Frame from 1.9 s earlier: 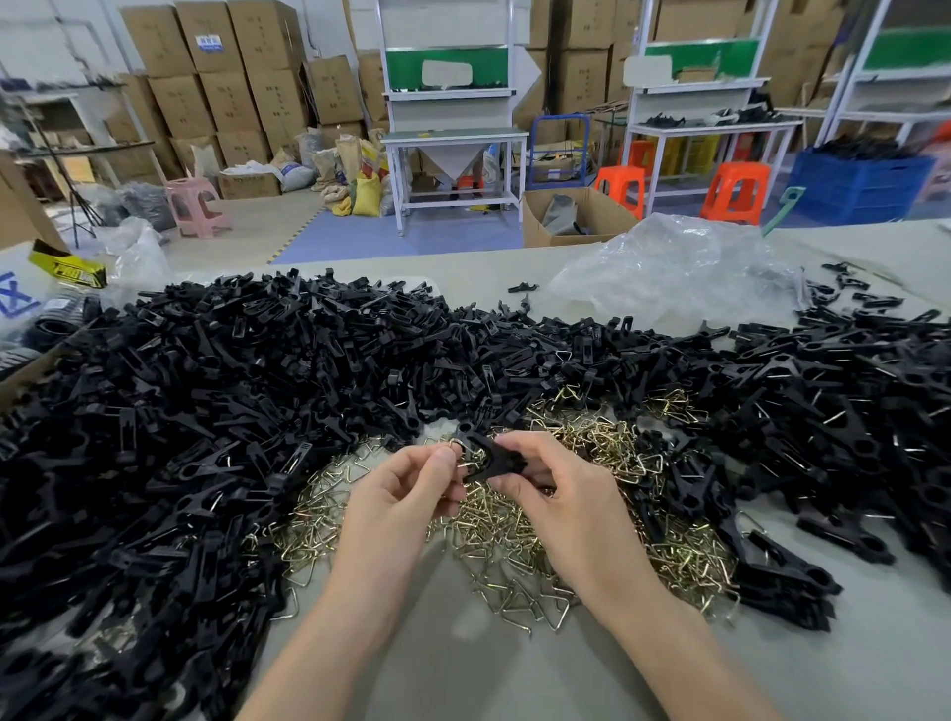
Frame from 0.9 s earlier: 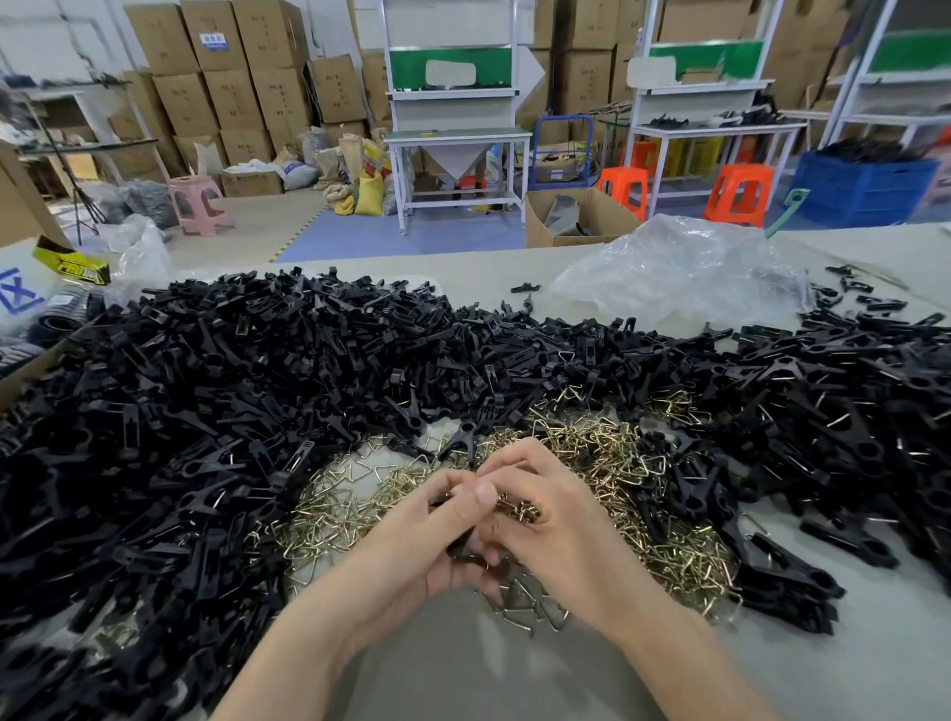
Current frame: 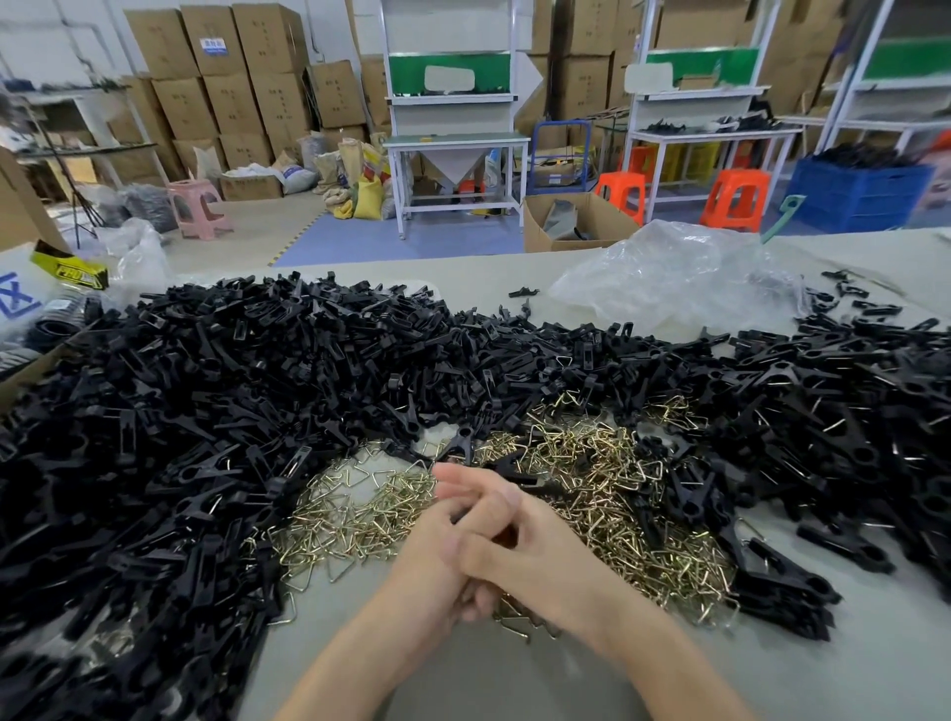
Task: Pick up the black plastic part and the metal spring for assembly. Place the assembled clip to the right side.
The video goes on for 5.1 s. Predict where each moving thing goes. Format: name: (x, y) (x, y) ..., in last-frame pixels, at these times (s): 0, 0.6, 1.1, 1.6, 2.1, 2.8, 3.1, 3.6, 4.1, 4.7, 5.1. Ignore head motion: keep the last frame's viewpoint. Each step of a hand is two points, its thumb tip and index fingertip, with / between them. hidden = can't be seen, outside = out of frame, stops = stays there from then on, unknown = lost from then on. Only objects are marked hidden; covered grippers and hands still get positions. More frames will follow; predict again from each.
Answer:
black plastic clip: (460, 531) (460, 510) (559, 406) hidden hidden hidden hidden hidden hidden hidden hidden
black plastic clip part: hidden hidden hidden hidden hidden hidden hidden hidden (514, 454) (499, 473) (510, 466)
black plastic clip half: hidden hidden hidden hidden hidden hidden hidden (336, 446) (421, 512) (474, 490) (473, 475)
left hand: (515, 494)/(516, 529) (494, 476)/(502, 521) (450, 461)/(519, 473) (387, 480)/(385, 457) (343, 464)/(332, 436) (311, 468)/(294, 479) (347, 474)/(341, 468) (378, 418)/(389, 408) (432, 505)/(431, 430) (472, 469)/(474, 413) (483, 474)/(489, 428)
right hand: (435, 547)/(430, 461) (435, 527)/(428, 476) (568, 396)/(532, 387) (532, 463)/(512, 432) (525, 477)/(504, 464) (524, 479)/(505, 468) (523, 480)/(504, 468) (513, 458)/(496, 429) (512, 475)/(503, 444) (485, 493)/(472, 456) (498, 482)/(490, 443)

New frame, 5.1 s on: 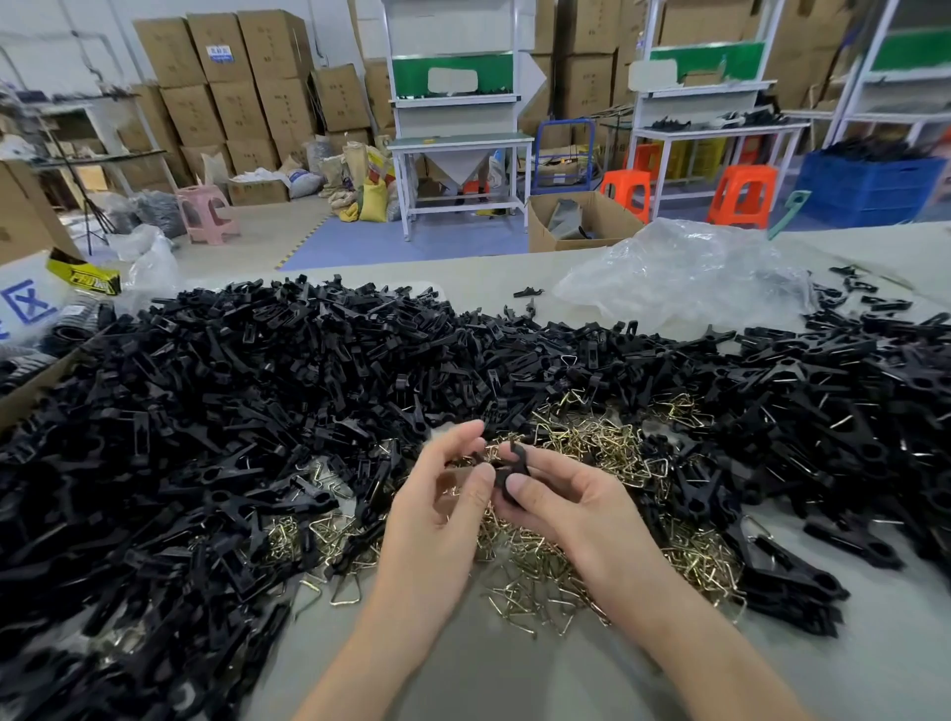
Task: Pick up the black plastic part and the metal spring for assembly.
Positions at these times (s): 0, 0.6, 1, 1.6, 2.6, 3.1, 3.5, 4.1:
black plastic clip part: (516, 464) (537, 450) (516, 459) (516, 460) (514, 458) (513, 463) (517, 484) (561, 445)
black plastic clip half: (478, 473) (486, 473) (500, 461) (501, 461) (499, 458) (502, 465) hidden hidden
left hand: (489, 472)/(494, 426) (494, 481)/(502, 441) (491, 472)/(515, 459) (494, 475)/(514, 457) (486, 472)/(507, 455) (498, 477)/(520, 465) (494, 475)/(524, 465) (513, 530)/(512, 528)
right hand: (504, 480)/(496, 441) (539, 462)/(516, 440) (508, 480)/(492, 460) (511, 478)/(496, 460) (510, 479)/(499, 456) (518, 475)/(500, 469) (522, 476)/(504, 449) (568, 437)/(564, 411)

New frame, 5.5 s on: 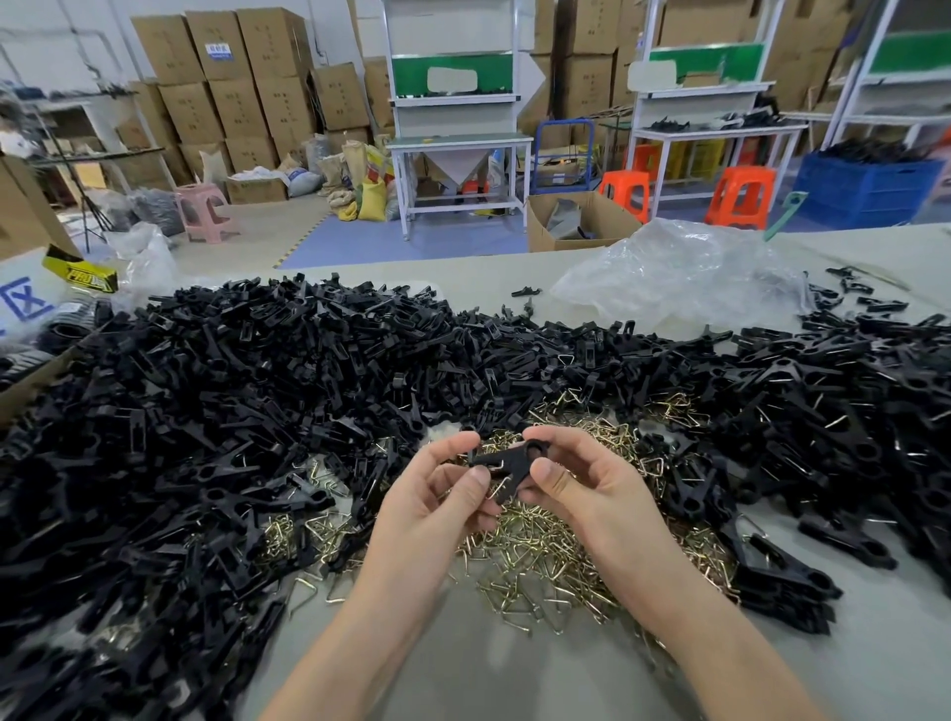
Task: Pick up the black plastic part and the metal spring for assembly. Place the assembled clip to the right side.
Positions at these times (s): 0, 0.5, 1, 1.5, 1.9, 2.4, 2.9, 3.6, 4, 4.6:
black plastic clip part: (510, 464) (496, 493) (472, 527) (464, 514) (498, 479) (540, 437) (580, 397) hidden hidden hidden
left hand: (483, 478)/(484, 443) (511, 468)/(505, 466) (477, 459)/(518, 459) (542, 507)/(540, 469) (531, 492)/(527, 457) (535, 474)/(530, 462) (449, 451)/(502, 454) (392, 489)/(392, 460) (380, 478)/(368, 437) (388, 460)/(392, 434)
right hand: (531, 468)/(521, 436) (498, 496)/(478, 468) (473, 516)/(456, 496) (486, 503)/(460, 494) (463, 511)/(448, 470) (460, 509)/(436, 482) (598, 378)/(557, 378) (523, 475)/(501, 450) (517, 483)/(496, 473) (516, 484)/(497, 476)

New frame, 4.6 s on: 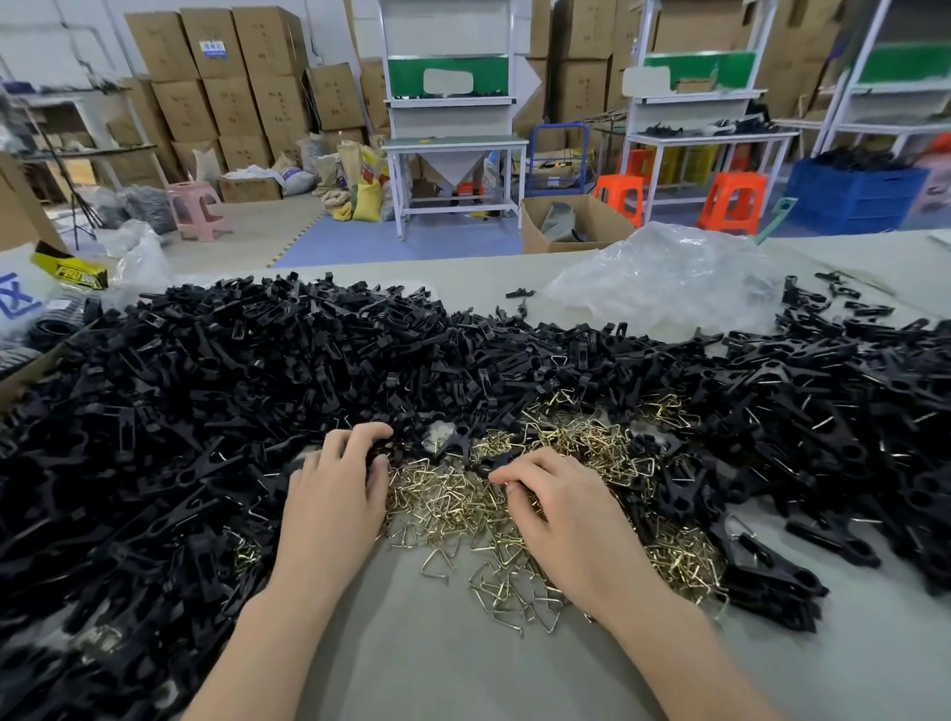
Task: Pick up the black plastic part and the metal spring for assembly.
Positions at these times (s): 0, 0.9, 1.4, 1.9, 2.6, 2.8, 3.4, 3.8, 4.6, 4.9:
black plastic clip part: hidden hidden (495, 469) (501, 457) (516, 456) (513, 457) (488, 476) (491, 475) (487, 483) (488, 483)
black plastic clip half: hidden (342, 421) (415, 423) (458, 461) (443, 481) (441, 475) (466, 461) (469, 466) (474, 483) (475, 484)
left hand: (381, 459)/(386, 434) (362, 424)/(351, 395) (406, 430)/(419, 399) (478, 483)/(494, 457) (476, 485)/(469, 427) (458, 480)/(459, 429) (466, 482)/(465, 434) (462, 481)/(466, 423) (463, 473)/(485, 459) (465, 477)/(481, 465)
right hand: (508, 483)/(490, 476) (511, 483)/(491, 478) (517, 469)/(494, 451) (496, 473)/(486, 471) (517, 461)/(503, 441) (513, 461)/(498, 439) (491, 482)/(472, 456) (491, 483)/(473, 460) (486, 497)/(480, 444) (488, 495)/(481, 449)

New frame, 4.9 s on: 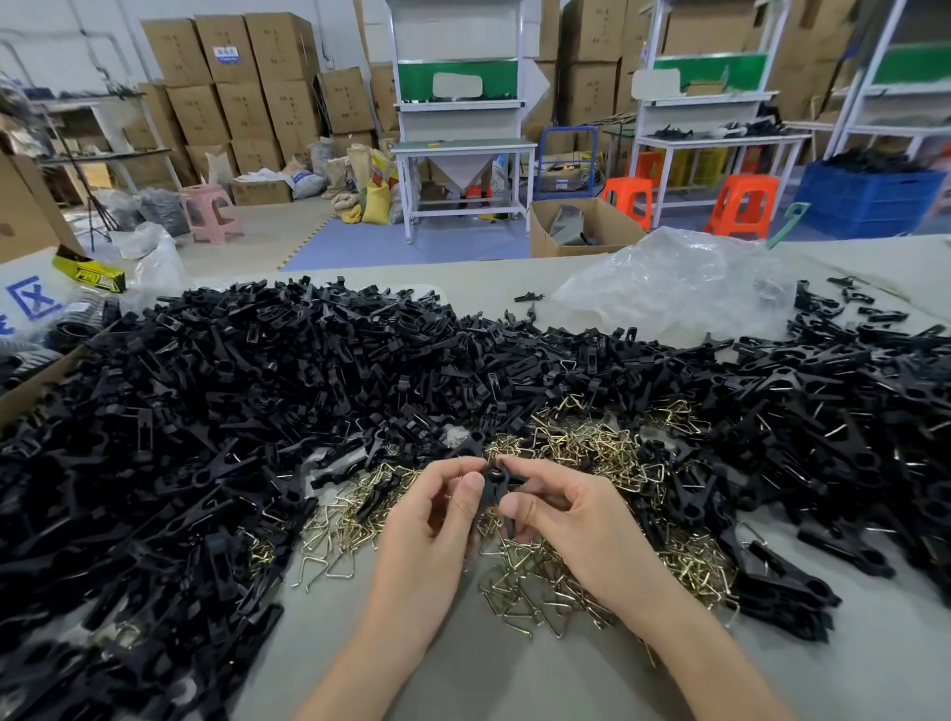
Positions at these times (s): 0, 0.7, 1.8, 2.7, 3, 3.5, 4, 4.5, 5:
black plastic clip part: (498, 488) (501, 483) (546, 445) (549, 443) (515, 466) (515, 473) (509, 477) stops
brass wire spring: hidden hidden hidden (470, 470) (481, 474) (466, 462) (480, 478) (479, 471) (488, 479)
left hand: (476, 481)/(491, 469) (478, 487)/(489, 463) (489, 508)/(500, 479) (459, 475)/(473, 469) (473, 479)/(485, 479) (456, 473)/(461, 465) (471, 481)/(479, 485) (473, 479)/(480, 483) (490, 493)/(494, 500)
right hand: (498, 499)/(491, 453) (503, 496)/(496, 449) (538, 462)/(547, 438) (543, 459)/(553, 434) (513, 485)/(518, 447) (507, 492)/(517, 451) (497, 501)/(513, 467) stops

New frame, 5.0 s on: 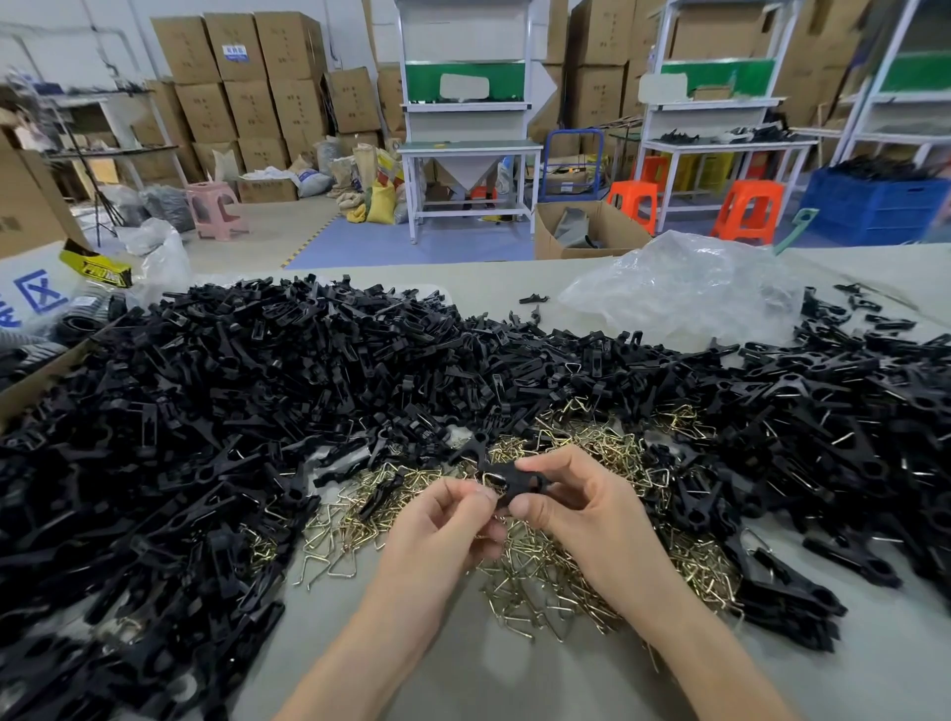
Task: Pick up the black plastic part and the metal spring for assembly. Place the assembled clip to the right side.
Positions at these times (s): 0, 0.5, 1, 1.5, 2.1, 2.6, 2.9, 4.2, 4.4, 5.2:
black plastic clip part: (513, 480) (467, 548) (457, 528) (472, 515) (490, 500) hidden hidden hidden hidden hidden
left hand: (493, 495)/(498, 502) (522, 496)/(559, 520) (517, 495)/(529, 547) (529, 496)/(537, 555) (489, 494)/(525, 510) (463, 478)/(495, 498) (404, 481)/(418, 470) (416, 486)/(435, 435) (420, 492)/(437, 462) (417, 447)/(420, 439)
right hand: (502, 501)/(511, 466) (480, 537)/(456, 510) (488, 519)/(470, 450) (463, 529)/(448, 490) (475, 541)/(468, 495) (613, 350)/(607, 332) (512, 481)/(497, 454) (510, 489)/(496, 473) (511, 490)/(497, 474) (514, 472)/(497, 451)

